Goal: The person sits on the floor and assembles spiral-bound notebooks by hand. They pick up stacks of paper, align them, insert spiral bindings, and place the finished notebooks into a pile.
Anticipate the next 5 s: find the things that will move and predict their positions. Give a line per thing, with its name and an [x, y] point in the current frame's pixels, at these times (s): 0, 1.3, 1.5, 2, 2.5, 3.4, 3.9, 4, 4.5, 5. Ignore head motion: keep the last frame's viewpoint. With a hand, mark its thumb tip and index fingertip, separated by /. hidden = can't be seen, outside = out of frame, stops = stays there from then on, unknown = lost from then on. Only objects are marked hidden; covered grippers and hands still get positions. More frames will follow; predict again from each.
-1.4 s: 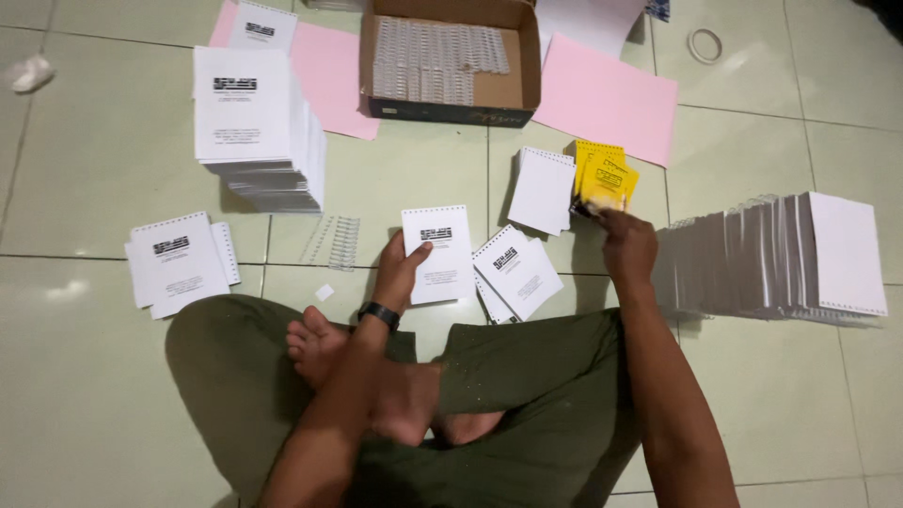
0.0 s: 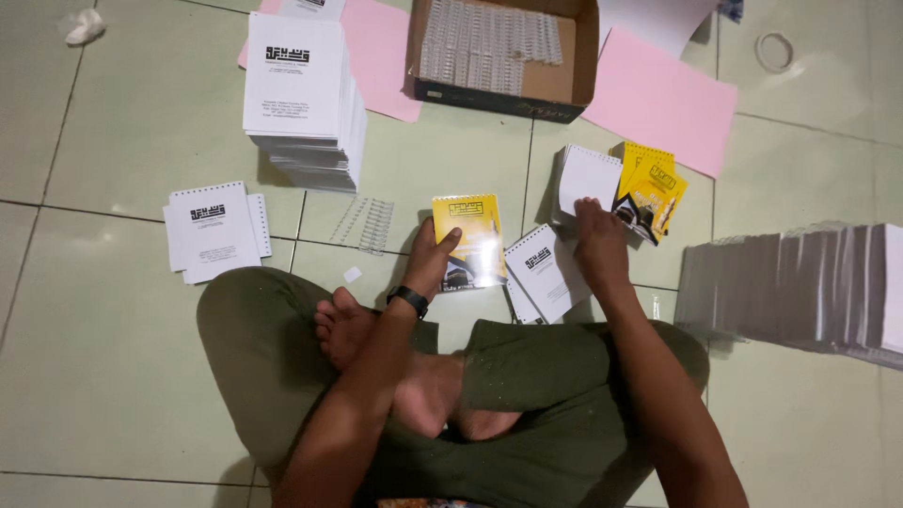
white punched paper stack (notebook): [470, 246] [456, 219] [459, 220] [456, 222] [462, 229] [330, 402] [427, 422] [440, 427] [489, 431] [492, 437]
white spiral binding wire: [367, 224] [367, 224] [367, 224] [367, 224] [367, 224] [362, 236] [542, 301] [559, 317] [519, 362] [518, 363]
left hand: [459, 230]/[455, 219] [437, 235]/[427, 209] [437, 229]/[429, 208] [438, 231]/[425, 212] [444, 249]/[436, 234] [309, 402]/[317, 368] [410, 416]/[417, 374] [424, 418]/[426, 375] [470, 423]/[470, 383] [477, 428]/[481, 388]
right hand: [590, 228]/[577, 200] [459, 235]/[477, 205] [465, 236]/[471, 222] [465, 236]/[469, 228] [442, 269]/[451, 256] [353, 247]/[346, 221] [547, 328]/[559, 291] [571, 349]/[573, 314] [551, 397]/[568, 383] [545, 396]/[564, 382]

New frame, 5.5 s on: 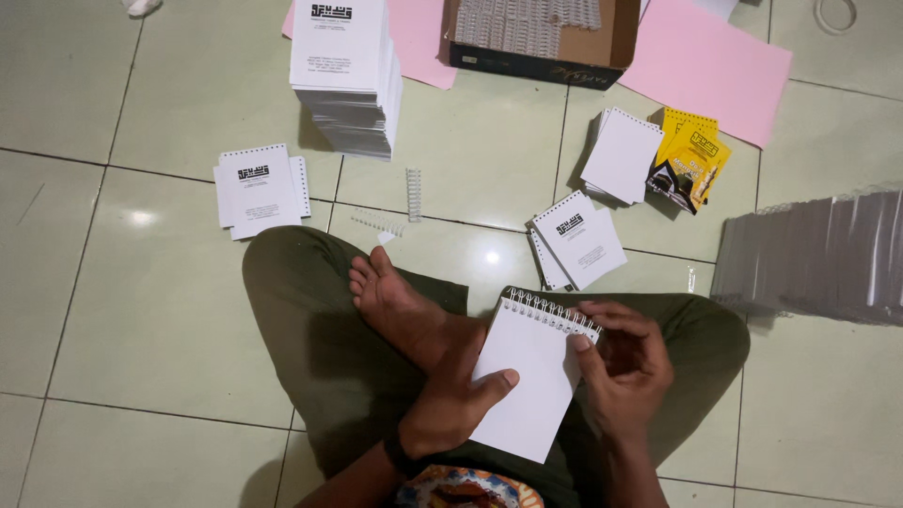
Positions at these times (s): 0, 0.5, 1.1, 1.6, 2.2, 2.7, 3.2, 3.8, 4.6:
white punched paper stack (notebook): [531, 381] [529, 397] [543, 433] [534, 423] [531, 431] [534, 434] [531, 427] [526, 431] [542, 430]
white spiral binding wire: [555, 312] [558, 333] [560, 367] [567, 378] [568, 390] [569, 398] [574, 393] [563, 396] [577, 427]
left hand: [510, 371]/[517, 328] [509, 390]/[514, 342] [515, 432]/[536, 380] [503, 437]/[535, 388] [499, 442]/[545, 391] [497, 450]/[534, 396] [498, 438]/[535, 390] [493, 444]/[533, 387] [515, 475]/[569, 406]
right hand: [579, 334]/[598, 325] [579, 364]/[575, 321] [546, 375]/[535, 365] [547, 392]/[553, 382] [550, 405]/[554, 394] [548, 410]/[559, 404] [551, 402]/[563, 400] [547, 411]/[546, 401] [557, 440]/[547, 413]

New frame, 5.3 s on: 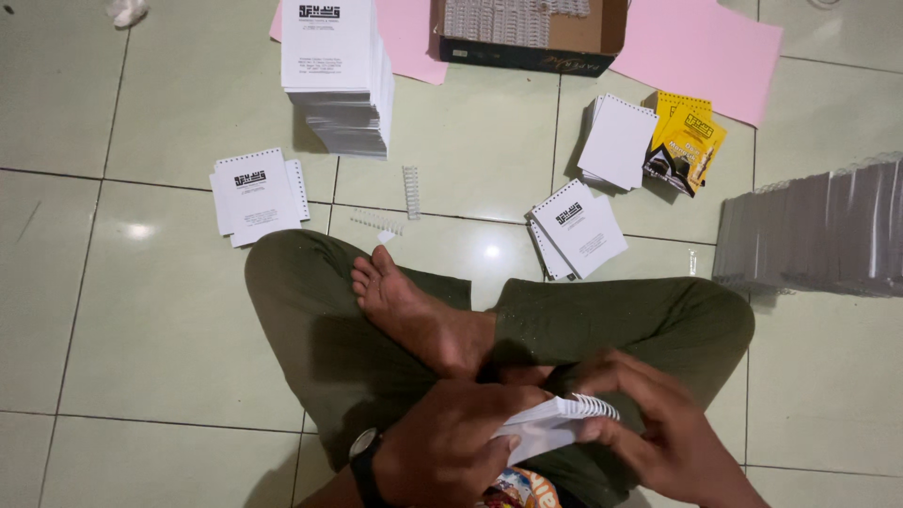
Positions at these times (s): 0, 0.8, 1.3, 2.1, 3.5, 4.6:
white punched paper stack (notebook): [545, 429] [525, 418] [520, 419] [513, 416] [520, 405] [519, 405]
white spiral binding wire: [594, 408] [569, 381] [565, 377] [556, 368] [561, 370] [557, 377]
left hand: [511, 435]/[549, 401] [498, 427]/[527, 370] [497, 423]/[518, 367] [491, 414]/[511, 358] [499, 406]/[514, 365] [500, 410]/[532, 368]
right hand: [585, 425]/[575, 401] [568, 392]/[579, 398] [567, 398]/[570, 395] [561, 396]/[573, 389] [556, 382]/[569, 375] [536, 384]/[545, 376]

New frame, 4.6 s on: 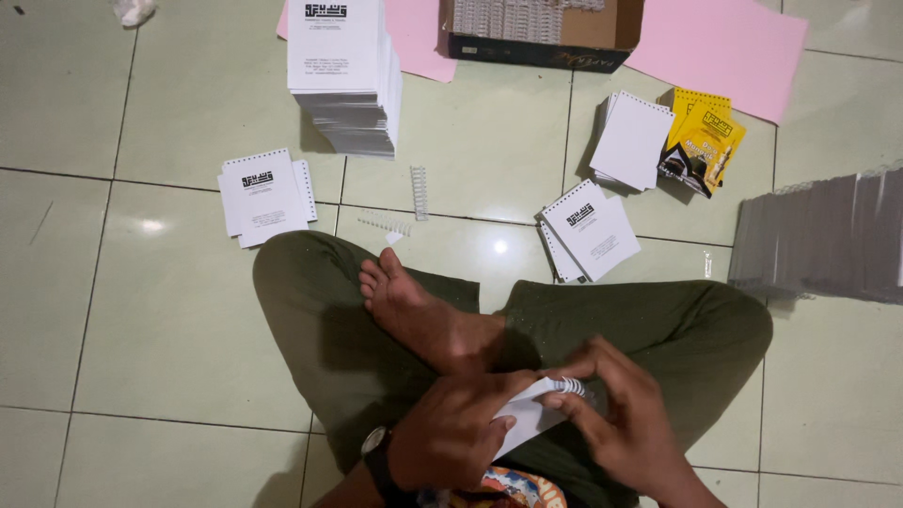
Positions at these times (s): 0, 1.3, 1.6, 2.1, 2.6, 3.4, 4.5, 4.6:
white punched paper stack (notebook): [528, 415] [558, 422] [550, 426] [537, 421] [535, 414] [552, 421] [526, 407] [526, 409]
white spiral binding wire: [567, 387] [580, 437] [581, 446] [600, 462] [593, 454] [580, 416] [569, 384] [572, 383]
left hand: [509, 419]/[542, 377] [540, 496]/[534, 413] [525, 483]/[529, 425] [552, 479]/[559, 452] [541, 489]/[551, 426] [500, 428]/[553, 404] [502, 416]/[542, 377] [506, 417]/[541, 374]
right hand: [546, 394]/[555, 385] [597, 428]/[610, 410] [609, 419]/[614, 414] [604, 446]/[630, 412] [581, 452]/[580, 409] [568, 430]/[558, 402] [556, 406]/[550, 383] [549, 396]/[577, 389]

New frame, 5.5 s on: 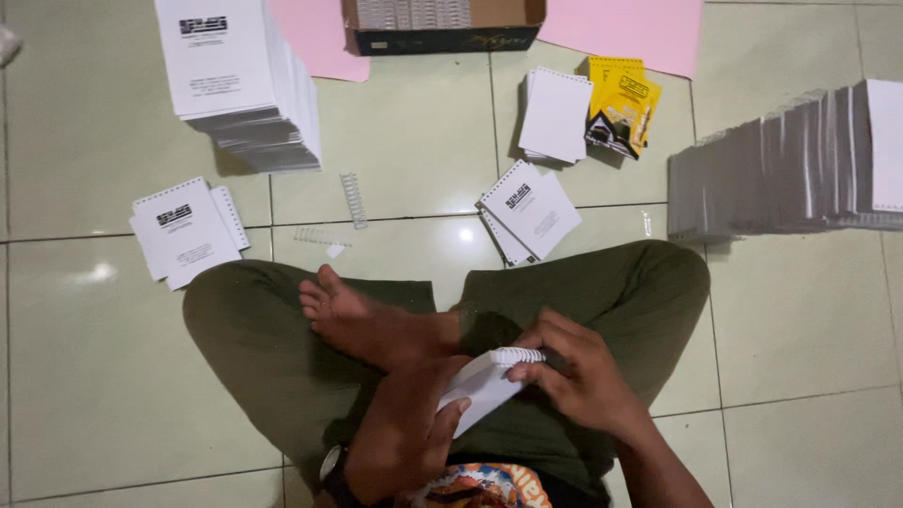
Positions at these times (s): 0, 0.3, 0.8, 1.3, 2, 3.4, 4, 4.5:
white punched paper stack (notebook): [483, 389] [507, 387] [548, 379] [675, 305] outside outside outside outside
white spiral binding wire: [519, 356] [541, 349] [584, 347] [740, 336] outside [898, 223] [902, 214] outside
left hand: [463, 400]/[476, 368] [484, 392]/[490, 359] [525, 375]/[526, 336] [616, 290]/[612, 252] outside/[881, 80] [896, 101]/[872, 79] outside/[849, 95] outside/[772, 106]
right hand: [509, 368]/[516, 361] [542, 366]/[546, 359] [593, 370]/[598, 364] [739, 320]/[755, 295] outside [848, 232]/outside outside outside

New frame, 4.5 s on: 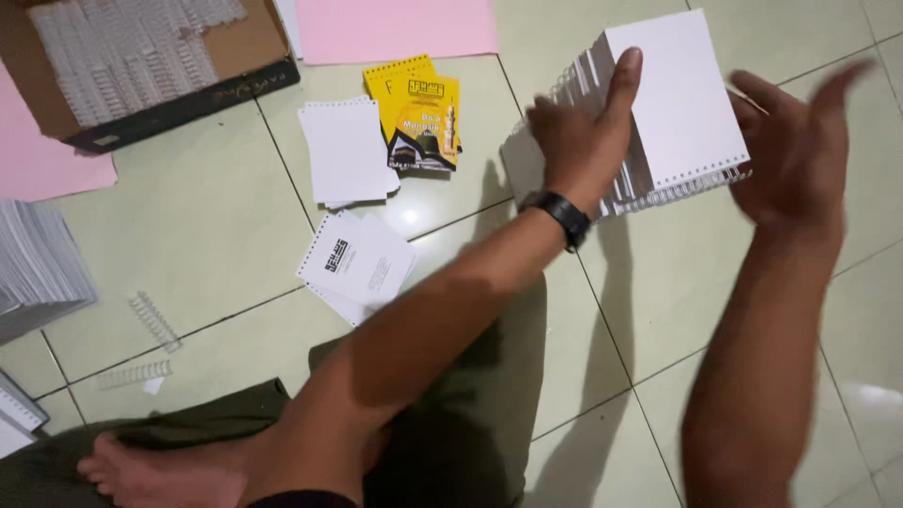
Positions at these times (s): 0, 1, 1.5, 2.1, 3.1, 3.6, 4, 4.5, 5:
white punched paper stack (notebook): [676, 102] [657, 108] stops
white punched paper stack with logo: [357, 262] [357, 262] [333, 277] [342, 273] [199, 259] [210, 248] [206, 254] [228, 289] [248, 315]
left hand: [633, 58]/[531, 99] [455, 362]/[457, 332] [322, 313]/[304, 297] [328, 307]/[318, 291] [168, 276]/[159, 258] [179, 267]/[161, 248] [188, 270]/[172, 257] [220, 276]/[206, 265] [246, 305]/[235, 289]

